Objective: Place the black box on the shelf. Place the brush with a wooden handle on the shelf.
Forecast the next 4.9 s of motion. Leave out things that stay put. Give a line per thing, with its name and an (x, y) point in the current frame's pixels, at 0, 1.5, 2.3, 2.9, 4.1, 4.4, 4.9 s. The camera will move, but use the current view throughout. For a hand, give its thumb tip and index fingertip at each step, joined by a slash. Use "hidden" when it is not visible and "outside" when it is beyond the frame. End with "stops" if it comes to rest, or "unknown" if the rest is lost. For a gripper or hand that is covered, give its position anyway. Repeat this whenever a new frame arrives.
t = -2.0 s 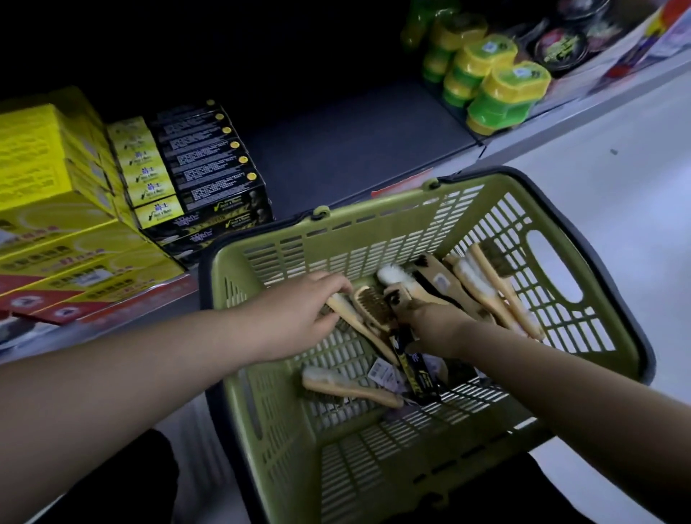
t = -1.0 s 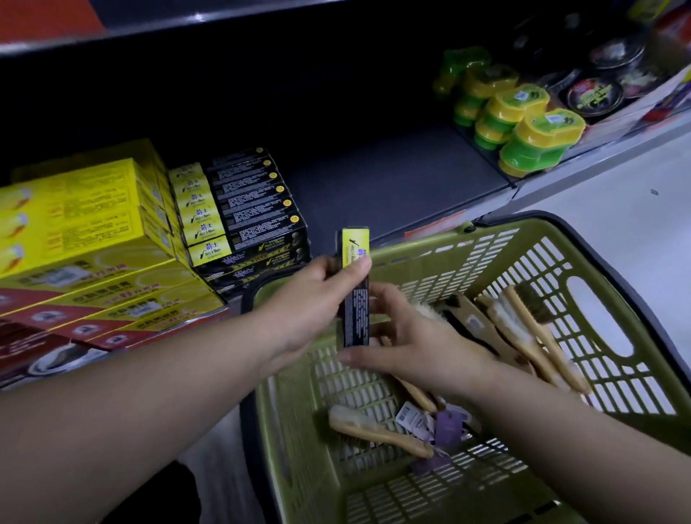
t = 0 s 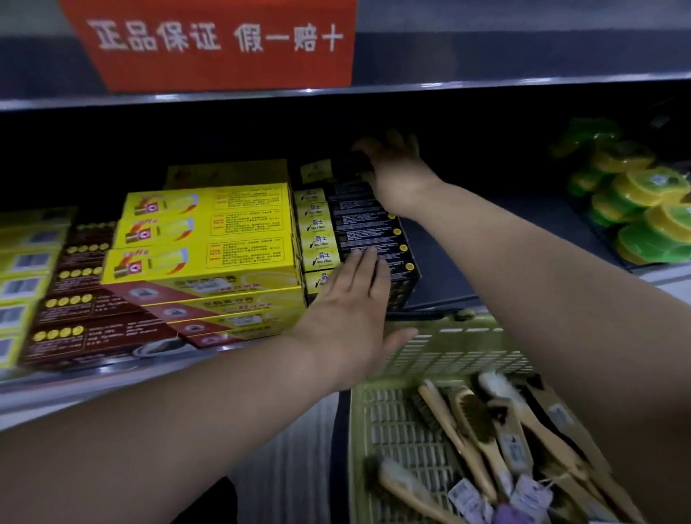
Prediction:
black and yellow box: (343, 169) (346, 186) stops
wooden brush with brown and white bristles: (483, 438) (483, 438) (513, 433) (471, 407) (456, 403) (458, 409) (462, 414)
flat wooden brush with black bristles: (513, 440) (513, 440) (513, 440) (492, 429) (474, 427) (470, 436) (482, 434)
wooden brush with brown and white bristles: (686, 468) (686, 468) (686, 468) (686, 468) (648, 449) (642, 446) (594, 439)
left hand: (412, 318)/(382, 246) (503, 427)/(504, 418) (492, 441)/(498, 424) (461, 395)/(486, 428) (476, 449)/(477, 434) (487, 435)/(476, 443) (493, 450)/(503, 452)
right hand: (368, 169)/(357, 140) (535, 437)/(512, 405) (515, 410)/(522, 370) (497, 432)/(496, 391) (587, 400)/(590, 386) (644, 452)/(665, 451) (572, 439)/(535, 426)

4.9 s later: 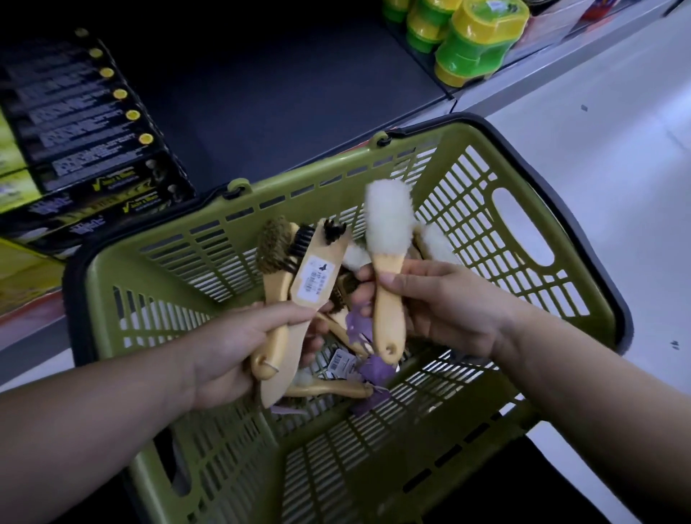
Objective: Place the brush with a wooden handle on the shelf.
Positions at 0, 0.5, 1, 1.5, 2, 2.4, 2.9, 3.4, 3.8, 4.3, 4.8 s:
wooden brush with brown and white bristles: (274, 297) (274, 297) (282, 314) (274, 318) (273, 312) (273, 314) (274, 318) (288, 289) (191, 222) (3, 231) outside
wooden brush with brown and white bristles: (389, 268) (379, 280) (336, 318) (316, 322) (310, 306) (302, 300) (300, 311) (326, 301) (245, 228) (85, 229) (19, 169)
wooden brush with fluffy white bristles: (439, 248) (439, 248) (439, 248) (450, 280) (380, 275) (327, 301) (324, 305) (353, 321) (286, 234) (113, 212) (53, 138)
flat wooden brush with black bristles: (412, 262) (412, 262) (412, 262) (412, 262) (412, 262) (412, 262) (412, 262) (383, 243) (384, 207) (246, 105) (188, 106)
left hand: (313, 319)/(335, 316) (318, 333)/(325, 311) (331, 366)/(338, 340) (318, 380)/(320, 367) (325, 349)/(334, 354) (319, 333)/(338, 335) (329, 358)/(336, 353) (335, 358)/(342, 350) (275, 306)/(292, 276) (162, 289)/(155, 234) (113, 230)/(93, 186)
right hand: (382, 277)/(354, 278) (355, 263)/(357, 285) (320, 327)/(327, 346) (437, 279)/(450, 277) (367, 267)/(355, 284) (329, 320)/(317, 309) (325, 311)/(330, 334) (382, 278)/(378, 278) (371, 247)/(356, 247) (265, 105)/(275, 158) (200, 125)/(199, 139)

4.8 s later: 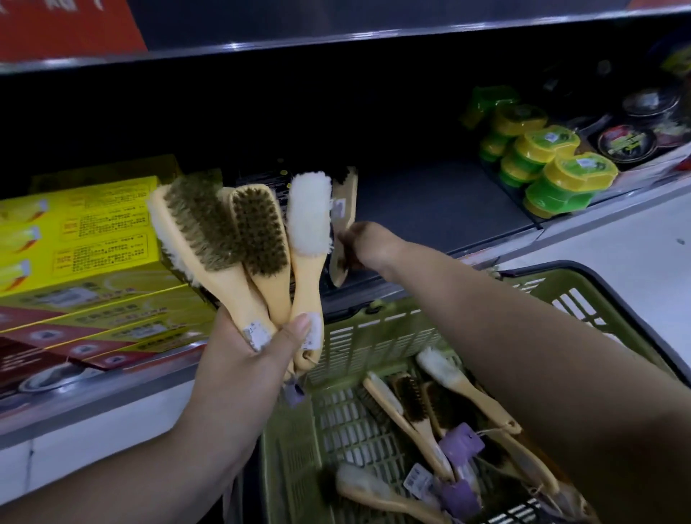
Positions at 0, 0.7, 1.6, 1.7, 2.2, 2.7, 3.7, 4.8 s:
wooden brush with brown and white bristles: (227, 276) (268, 255) (291, 207) (291, 204) (302, 207) (292, 207) (302, 213) (343, 209)
flat wooden brush with black bristles: hidden hidden (309, 201) (310, 201) (323, 201) (319, 213) (329, 214) (374, 207)
wooden brush with brown and white bristles: (271, 276) (308, 253) (332, 215) (332, 210) (350, 209) (379, 184) (398, 211) hidden
wooden brush with fluffy white bristles: (309, 268) (341, 249) (350, 241) (352, 244) (355, 240) (359, 235) stops
left hand: (307, 319)/(287, 281) (339, 292)/(327, 263) (334, 249)/(338, 233) (337, 243)/(340, 226) (361, 241)/(357, 230) (341, 221)/(341, 228) (342, 242)/(346, 235) (380, 225)/(386, 224)
right hand: (338, 233)/(338, 245) (369, 257)/(349, 272) (351, 268)/(352, 259) (353, 276)/(358, 269) (360, 233)/(346, 259) (416, 216)/(402, 219) (401, 240)/(404, 250) (378, 236)/(361, 252)

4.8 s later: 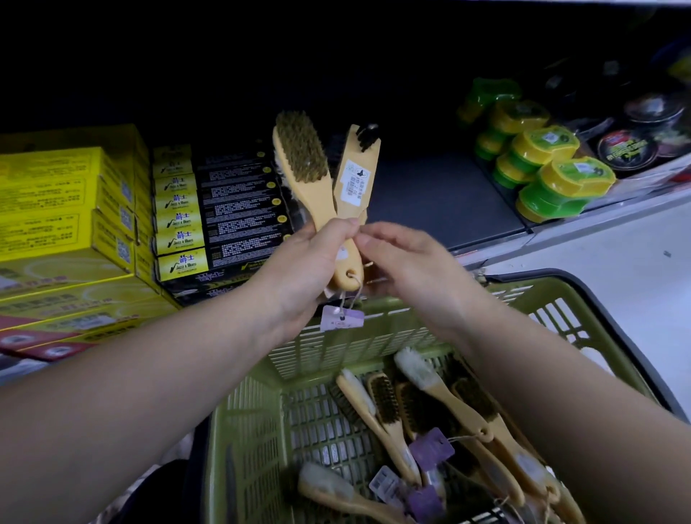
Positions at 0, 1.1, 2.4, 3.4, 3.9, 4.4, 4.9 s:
wooden brush with brown and white bristles: (317, 200) (353, 151) (410, 212) stops
flat wooden brush with black bristles: (352, 200) (381, 220) stops
wooden brush with brown and white bristles: (444, 394) (444, 394) (444, 394) (446, 392) (430, 429) (351, 406) (344, 405)
wooden brush with brown and white bristles: (376, 425) (376, 425) (376, 425) (376, 425) (376, 425) (393, 454) (374, 443)
left hand: (358, 220)/(365, 220) (362, 169)/(378, 174) (400, 277)/(399, 271) (421, 394)/(436, 398) (417, 441)/(415, 452) (362, 399)/(372, 391) (344, 441)/(365, 417)
right hand: (354, 233)/(335, 249) (384, 250)/(387, 255) (406, 238)/(409, 249) (444, 401)/(445, 378) (420, 444)/(415, 457) (388, 440)/(378, 435) (378, 457)/(380, 454)

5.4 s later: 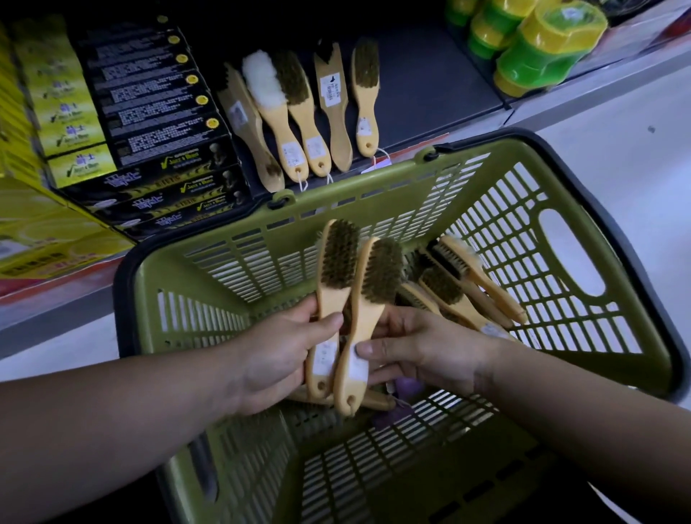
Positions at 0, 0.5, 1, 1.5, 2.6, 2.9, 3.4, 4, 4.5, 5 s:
wooden brush with brown and white bristles: (330, 306) (302, 290) (307, 292) (349, 246) (324, 35) (310, 56) (322, 67) (340, 70) (357, 75) (464, 29)
wooden brush with brown and white bristles: (365, 322) (330, 298) (336, 294) (382, 246) (352, 48) (340, 73) (355, 70) (427, 70) (413, 83) (413, 83)
wooden brush with brown and white bristles: (367, 399) (335, 393) (394, 378) (418, 262) (408, 69) (396, 92) (388, 90) stops
left hand: (342, 318)/(360, 298) (326, 333)/(324, 309) (340, 319)/(337, 316) (394, 275)/(396, 255) (354, 50)/(354, 49) (343, 80)/(346, 81) (363, 94)/(365, 74) (355, 104)/(369, 78) (371, 104)/(371, 85) (389, 115)/(392, 99)
right hand: (359, 354)/(337, 336) (357, 392)/(349, 375) (411, 401)/(391, 392) (404, 301)/(385, 276) (415, 109)/(405, 105) (397, 121)/(394, 116) (363, 104)/(364, 121) (432, 103)/(435, 118) (417, 83)/(417, 87) (446, 72)/(448, 82)

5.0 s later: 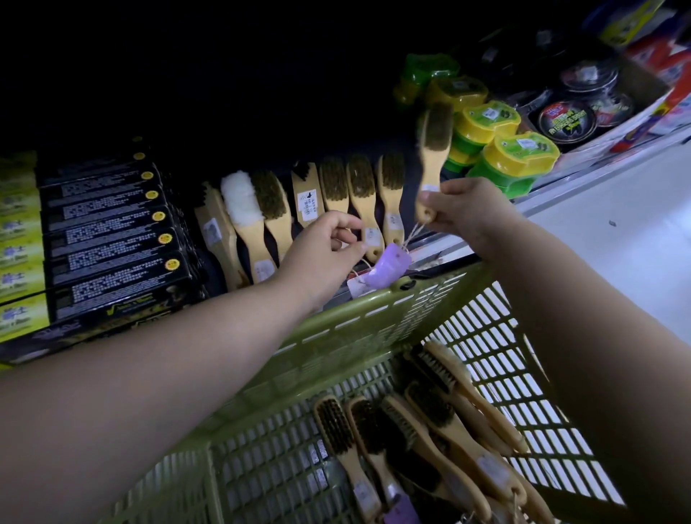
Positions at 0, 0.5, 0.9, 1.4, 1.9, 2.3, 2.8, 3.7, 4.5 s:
wooden brush with brown and white bristles: (432, 162) (412, 193) stops
wooden brush with brown and white bristles: (462, 441) (462, 441) (462, 441) (456, 438) (315, 463) (306, 464) (304, 486) (310, 465) (325, 423)
wooden brush with brown and white bristles: (434, 455) (434, 455) (434, 455) (434, 455) (427, 449) (422, 446) (336, 508) (343, 486) (359, 449)
wooden brush with brown and white bristles: hidden hidden hidden hidden hidden hidden (449, 486) (410, 449) (420, 421)
left hand: (365, 237)/(367, 223) (364, 251)/(373, 242) (396, 282)/(414, 282) (370, 477)/(387, 480) (334, 451)/(353, 455) (323, 451)/(344, 454) (354, 505)/(364, 477) (357, 514)/(362, 464) (393, 509)/(386, 423)
right hand: (418, 195)/(421, 202) (412, 219)/(418, 210) (450, 243)/(441, 242) (461, 449)/(454, 422) (350, 484)/(336, 489) (425, 468)/(428, 443) outside (403, 501)/(380, 467) (398, 458)/(375, 452)

